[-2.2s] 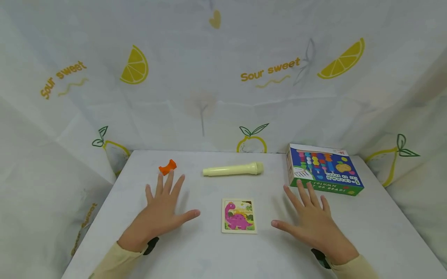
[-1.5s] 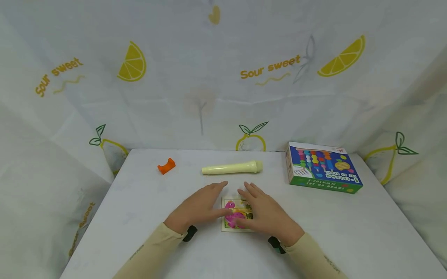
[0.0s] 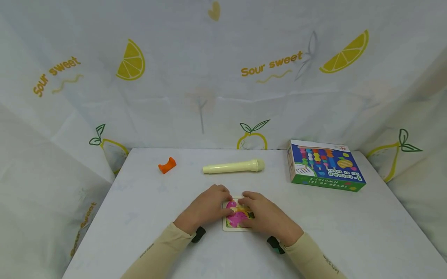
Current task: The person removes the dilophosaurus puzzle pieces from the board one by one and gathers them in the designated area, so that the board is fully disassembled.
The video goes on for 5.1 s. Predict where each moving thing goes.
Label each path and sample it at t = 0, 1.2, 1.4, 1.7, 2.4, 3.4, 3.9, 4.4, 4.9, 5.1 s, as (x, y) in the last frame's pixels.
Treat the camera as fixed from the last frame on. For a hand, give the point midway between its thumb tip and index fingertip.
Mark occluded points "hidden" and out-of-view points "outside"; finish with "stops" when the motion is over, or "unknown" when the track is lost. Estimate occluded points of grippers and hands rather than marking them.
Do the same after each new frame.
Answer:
pink dinosaur head puzzle piece: (231, 205) (231, 204) (232, 204) (231, 203) (231, 203) (221, 199) (169, 198) stops
left hand: (237, 209) (237, 209) (237, 208) (237, 207) (238, 205) (226, 197) (175, 194) (172, 194) unknown

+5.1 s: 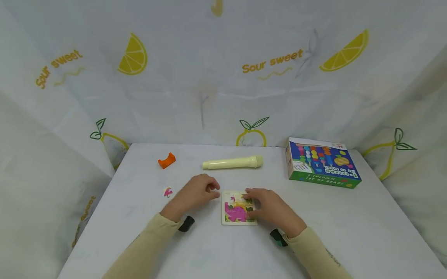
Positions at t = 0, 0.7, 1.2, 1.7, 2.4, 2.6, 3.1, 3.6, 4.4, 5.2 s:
cream puzzle piece with pink tab: (237, 198) (240, 199) (240, 198) (239, 198) (222, 191) (205, 190) (184, 188) stops
left hand: (223, 195) (245, 202) (244, 201) (244, 196) (226, 189) (208, 187) (186, 185) (185, 186) (236, 196) (250, 201)

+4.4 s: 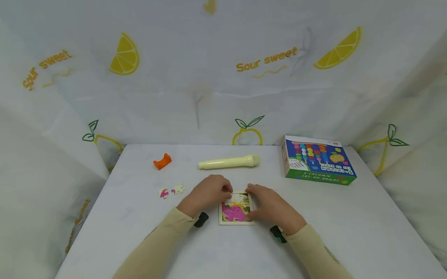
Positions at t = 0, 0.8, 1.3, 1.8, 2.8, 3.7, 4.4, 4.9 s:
green foliage corner puzzle piece: (244, 198) (246, 199) (245, 198) (245, 198) (245, 198) (243, 197) (196, 186) (191, 185)
left hand: (233, 195) (247, 201) (248, 200) (251, 199) (250, 200) (247, 194) (200, 182) (196, 182)

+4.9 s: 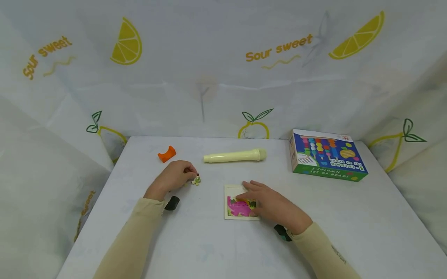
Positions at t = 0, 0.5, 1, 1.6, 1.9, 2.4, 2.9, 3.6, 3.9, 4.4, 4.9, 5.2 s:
pink and green puzzle piece: (232, 201) (232, 201) (232, 201) (232, 201) (232, 201) (232, 201) (231, 200) (234, 200) (221, 198) (174, 201) (170, 201) (170, 200)
left hand: (200, 177) (201, 177) (226, 190) (236, 202) (236, 203) (237, 203) (238, 201) (238, 198) (224, 195) (177, 198) (173, 199) (177, 196)

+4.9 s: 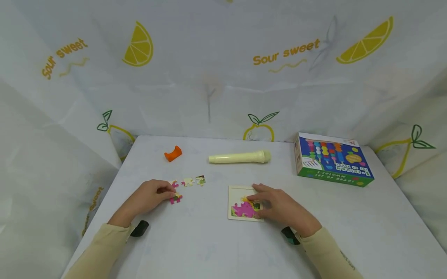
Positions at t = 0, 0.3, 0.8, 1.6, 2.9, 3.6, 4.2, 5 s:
pink and yellow puzzle piece: (245, 203) (245, 203) (245, 203) (247, 202) (246, 201) (205, 196) (191, 198) (191, 197)
left hand: (178, 197) (183, 195) (245, 199) (252, 203) (252, 197) (210, 190) (195, 193) (252, 199)

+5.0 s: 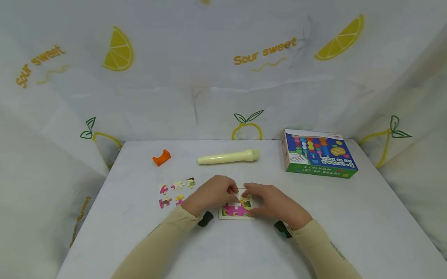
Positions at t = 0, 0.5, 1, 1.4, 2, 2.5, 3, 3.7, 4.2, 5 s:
yellow and green puzzle piece: (246, 203) (247, 204) (247, 204) (247, 204) (246, 204) (246, 203) (246, 203) (215, 196) (194, 198) (193, 197)
left hand: (241, 199) (249, 204) (249, 203) (248, 200) (249, 199) (249, 199) (250, 198) (219, 193) (196, 195) (197, 191)

